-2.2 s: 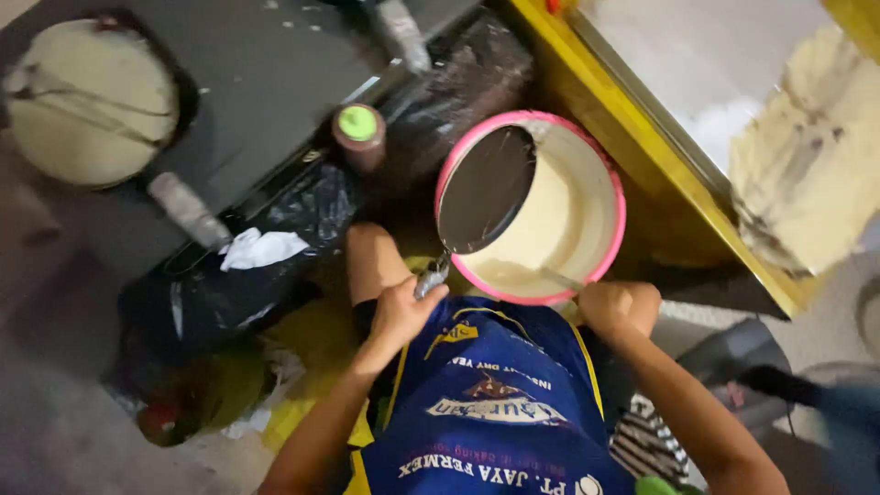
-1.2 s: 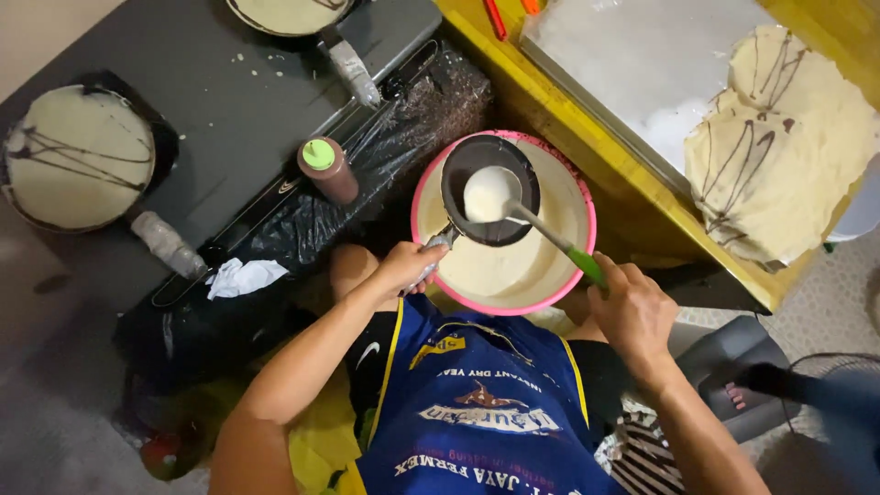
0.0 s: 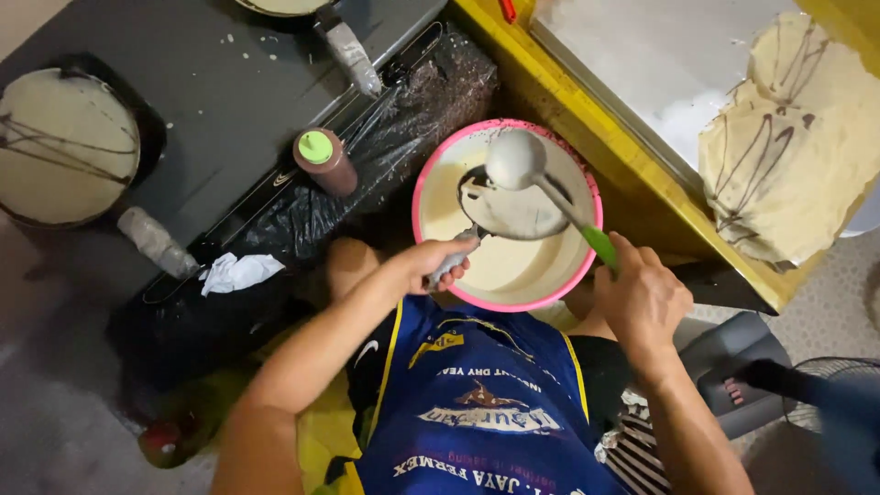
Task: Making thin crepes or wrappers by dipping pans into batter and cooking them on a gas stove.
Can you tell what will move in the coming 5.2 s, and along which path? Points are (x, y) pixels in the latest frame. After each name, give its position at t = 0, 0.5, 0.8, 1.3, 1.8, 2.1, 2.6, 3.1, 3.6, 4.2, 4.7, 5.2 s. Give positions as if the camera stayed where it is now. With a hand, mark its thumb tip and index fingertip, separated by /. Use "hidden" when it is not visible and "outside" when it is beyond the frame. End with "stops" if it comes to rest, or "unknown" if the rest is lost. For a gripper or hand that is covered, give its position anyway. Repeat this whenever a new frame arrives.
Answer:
small black frying pan with wrapped handle: (512, 203) (537, 201) (550, 198) (560, 201) (563, 199) (562, 209) (519, 196) (500, 150) (462, 221) outside outside outside
small black frying pan with wrapped handle: (286, 5) (286, 5) (286, 5) (286, 5) (286, 5) (286, 5) (286, 5) (286, 5) (286, 5) outside (828, 89) (835, 61)
ladle with green handle: (554, 194) (601, 195) (598, 196) (586, 183) (611, 195) (630, 207) (563, 281) (544, 290) (549, 295) (556, 301) stops
thin crepe with chocolate stripes: (286, 4) (286, 4) (286, 4) (286, 4) (286, 4) (286, 4) (286, 4) (286, 4) (286, 4) outside (813, 99) (767, 110)
thin crepe with chocolate stripes: hidden (534, 206) (549, 206) (560, 205) (563, 205) (562, 213) (520, 196) (500, 150) (459, 222) outside outside outside
left hand: (475, 239)/(465, 265) (477, 277)/(463, 285) (510, 301)/(498, 313) (514, 311)/(502, 318) (490, 294)/(474, 300) (489, 298)/(474, 303) (448, 275)/(418, 278) (472, 281)/(463, 291) (449, 312)/(440, 324) (341, 33)/(361, 62) (343, 128)/(404, 139) (430, 259)/(457, 285)
right hand: (608, 271)/(615, 236) (632, 274)/(646, 242) (661, 268)/(662, 232) (658, 260)/(650, 228) (681, 282)/(685, 248) (679, 289)/(689, 258) (596, 318)/(591, 310) (552, 315)/(553, 296) (355, 51)/(363, 59) (597, 118)/(570, 106) (754, 223)/(748, 222) (803, 186)/(850, 140)

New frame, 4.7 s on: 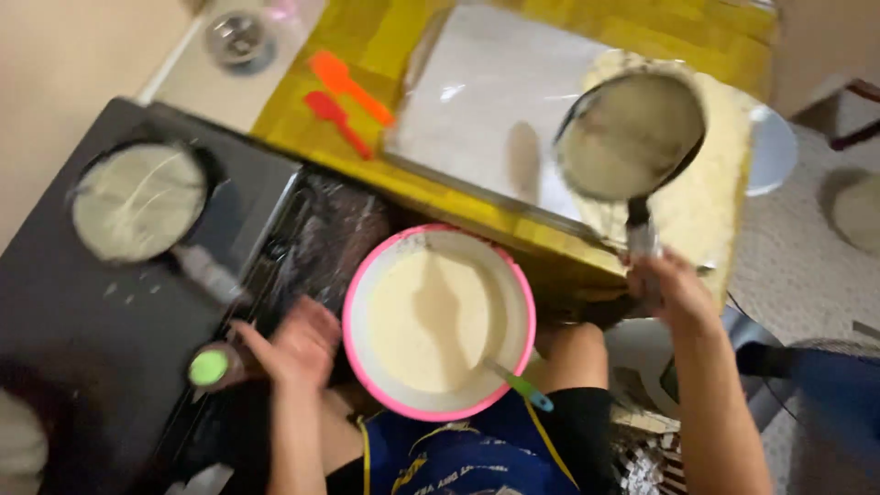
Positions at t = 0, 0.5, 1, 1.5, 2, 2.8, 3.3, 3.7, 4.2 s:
small black frying pan with wrapped handle: (631, 136) (645, 88) (467, 92) (69, 479) (273, 384) (438, 340) outside (236, 385) (394, 340)
ladle with green handle: (506, 375) (506, 375) (506, 375) (506, 375) (506, 375) (506, 375) (506, 375) (506, 375) (505, 339)
chocolate sauce squeeze bottle with green cap: (224, 366) (224, 366) (224, 366) (224, 366) (352, 338) (508, 384) (235, 359) stops
thin crepe with chocolate stripes: (631, 139) (621, 135) (621, 104) stops
left hand: (236, 324)/(303, 301) (378, 390)/(414, 402) (449, 360)/(433, 326) outside (335, 493)/outside (441, 437)/(434, 444) outside outside (378, 428)/(356, 445)
right hand: (637, 259)/(635, 258) (681, 189)/(695, 141) (507, 227)/(512, 255) (266, 394)/(275, 316) (340, 362)/(353, 272) (509, 418)/(513, 348) (246, 386)/(239, 327) (448, 364)/(452, 373) (550, 356)/(552, 356)

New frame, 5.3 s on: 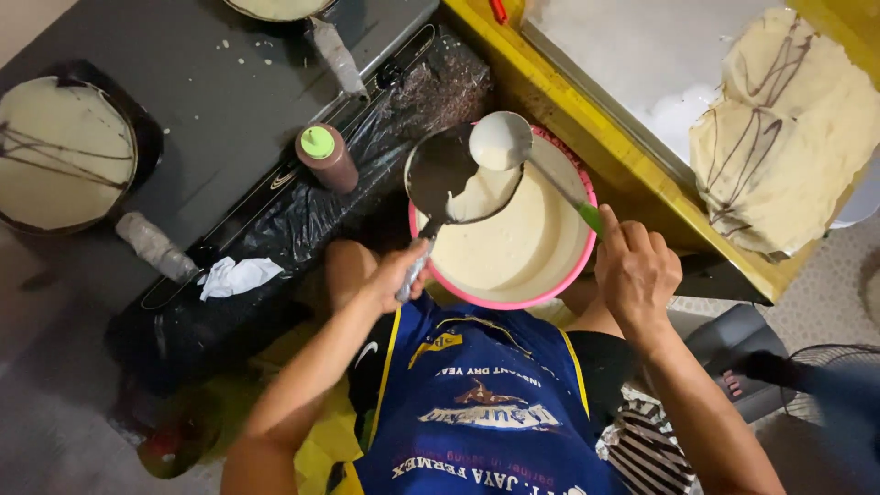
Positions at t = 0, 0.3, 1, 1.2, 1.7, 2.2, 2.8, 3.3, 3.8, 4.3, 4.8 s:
small black frying pan with wrapped handle: (463, 176) (482, 164) (532, 226) (541, 216) (556, 213) (549, 212) (519, 220) (487, 203) (507, 191) (119, 118) (57, 152)
small black frying pan with wrapped handle: (63, 154) (63, 154) (63, 154) (63, 154) (63, 154) (63, 154) (63, 154) (63, 154) (63, 154) outside (497, 145)
ladle with green handle: (547, 176) (550, 205) (568, 226) (611, 211) (590, 200) (567, 218) (547, 281) (536, 281) (544, 286) (551, 291) (551, 291)
thin crepe with chocolate stripes: (63, 154) (63, 154) (63, 154) (63, 154) (63, 154) (63, 154) (63, 154) (63, 154) (63, 154) outside (497, 146)
left hand: (427, 241)/(430, 266) (470, 271)/(468, 280) (495, 276)/(473, 290) (485, 291)/(471, 298) (506, 319)/(494, 326) (488, 305)/(472, 307) (425, 275)/(422, 261) (425, 260)/(417, 269) (463, 293)/(468, 285) (199, 221)/(224, 236) (101, 263)/(139, 248)
right hand: (614, 238)/(603, 207) (632, 276)/(617, 241) (609, 286)/(611, 259) (645, 287)/(653, 254) (652, 277)/(641, 243) (637, 286)/(630, 262) (578, 307)/(580, 306) (552, 303)/(560, 282) (154, 213)/(156, 239) (282, 145)/(281, 156) (568, 267)/(530, 251)

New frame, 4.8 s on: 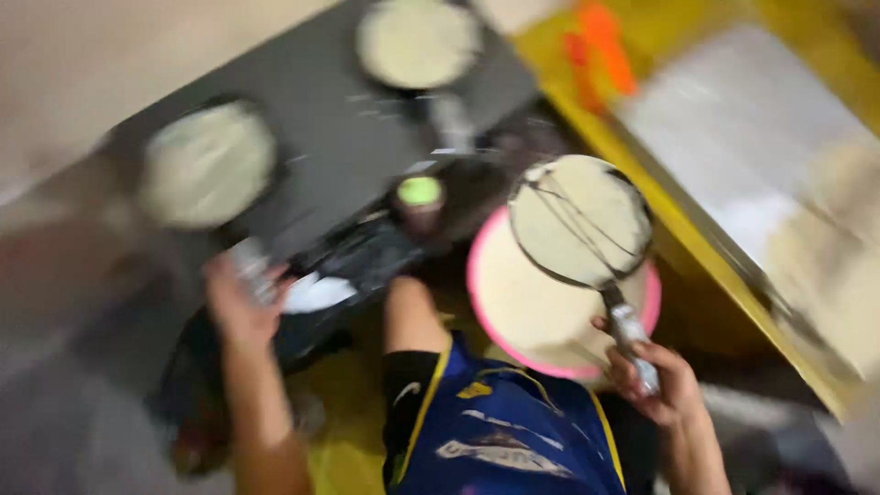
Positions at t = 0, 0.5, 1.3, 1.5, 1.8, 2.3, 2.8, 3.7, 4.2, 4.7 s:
small black frying pan with wrapped handle: (580, 221) outside outside (711, 83) (423, 184) (322, 215) (550, 289) (397, 201) (296, 249) (420, 225)
chocolate sauce squeeze bottle with green cap: (419, 205) (419, 205) (419, 205) (419, 205) (424, 202) (432, 196) (596, 313) (541, 228) hidden hidden
red silicone spatula: (582, 69) (582, 69) (582, 69) (582, 69) (582, 69) (582, 69) (582, 69) (582, 69) (582, 69) (556, 74)
thin crepe with chocolate stripes: (577, 221) (862, 185) (852, 192) stops
left hand: (217, 264)/(247, 256) (391, 322)/(415, 352) (503, 355)/(480, 359) (542, 323)/(535, 300) (492, 318)/(476, 310) (373, 330)/(364, 342) (510, 371)/(493, 375) (422, 325)/(414, 329) (335, 373)/(343, 386) (429, 336)/(414, 327)
right hand: (637, 347)/(597, 324) (875, 315)/outside outside (695, 222)/(702, 228) (488, 286)/(451, 343) (402, 219)/(432, 187) (582, 340)/(601, 304) (519, 248)/(543, 214) (543, 167)/(537, 155) (566, 113)/(572, 86)

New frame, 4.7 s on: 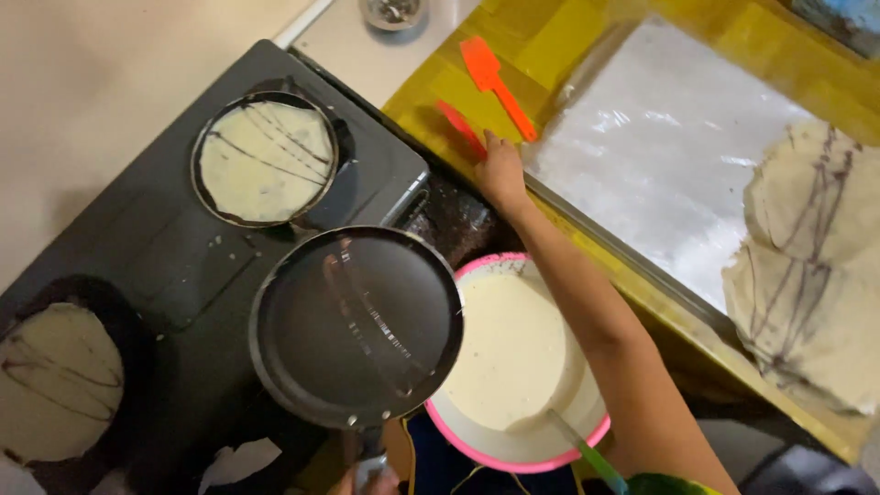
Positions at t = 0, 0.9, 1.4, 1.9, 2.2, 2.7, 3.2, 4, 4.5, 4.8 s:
small black frying pan with wrapped handle: (357, 327) outside outside outside outside (486, 367) (440, 379) (480, 397) (498, 386) (478, 352)
ladle with green handle: (579, 444) (579, 444) (579, 444) (579, 444) (579, 444) (579, 444) (579, 444) (620, 433) (589, 465) (589, 446)
red silicone spatula: (463, 129) outside outside outside outside (569, 298) (500, 149) stops
left hand: (392, 464)/(373, 458) outside outside outside outside outside outside outside (460, 456)/(447, 476) (452, 430)/(445, 449)
right hand: (488, 166)/(487, 132) outside outside outside outside (589, 345)/(582, 310) (505, 213)/(497, 192) (688, 466)/(681, 454) outside/(672, 473) (673, 489)/(667, 457)

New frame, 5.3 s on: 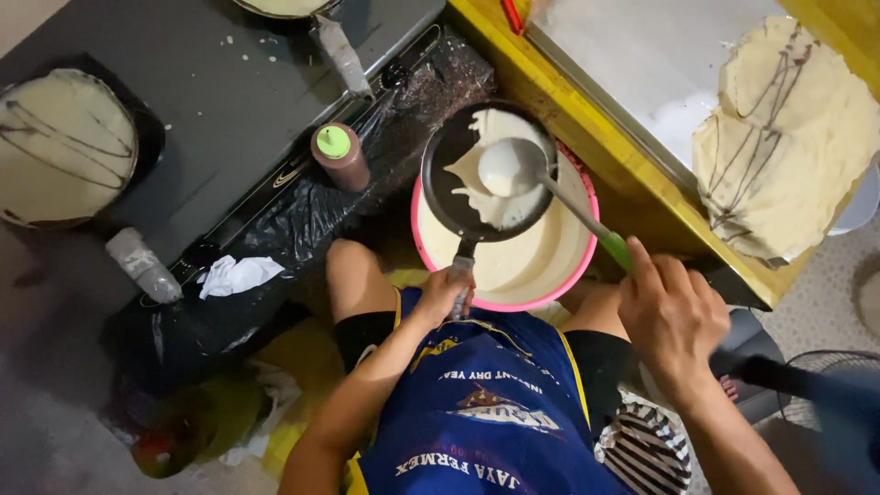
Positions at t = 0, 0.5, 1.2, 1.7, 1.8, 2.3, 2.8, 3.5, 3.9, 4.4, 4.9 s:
small black frying pan with wrapped handle: (285, 5) (285, 5) (285, 5) (285, 5) (285, 5) (285, 5) (285, 5) outside (584, 50) (859, 71) (812, 60)
small black frying pan with wrapped handle: (488, 170) (529, 216) (565, 230) (533, 218) (541, 231) (476, 201) (481, 212) outside outside outside outside
ladle with green handle: (567, 202) (576, 219) (594, 219) (548, 281) (543, 284) (533, 283) (541, 288) (552, 295) stops
thin crepe with chocolate stripes: (285, 5) (285, 5) (285, 5) (285, 5) (285, 5) (285, 5) (285, 5) outside (581, 52) (854, 71) (750, 114)
left hand: (473, 272)/(473, 286) (496, 252)/(478, 278) (495, 303)/(482, 314) (446, 282)/(427, 272) (447, 288)/(431, 277) (450, 273)/(431, 282) (461, 322)/(463, 318) (398, 104)/(406, 116) (346, 34)/(367, 59) (459, 207)/(495, 239) (486, 255)/(497, 278)
right hand: (639, 276)/(633, 243) (623, 282)/(630, 252) (638, 290)/(650, 261) (577, 310)/(583, 302) (567, 308)/(571, 304) (525, 288)/(538, 272) (223, 219)/(227, 221) outside (625, 183)/(597, 174) (763, 213)/(793, 191) (792, 195)/(831, 145)

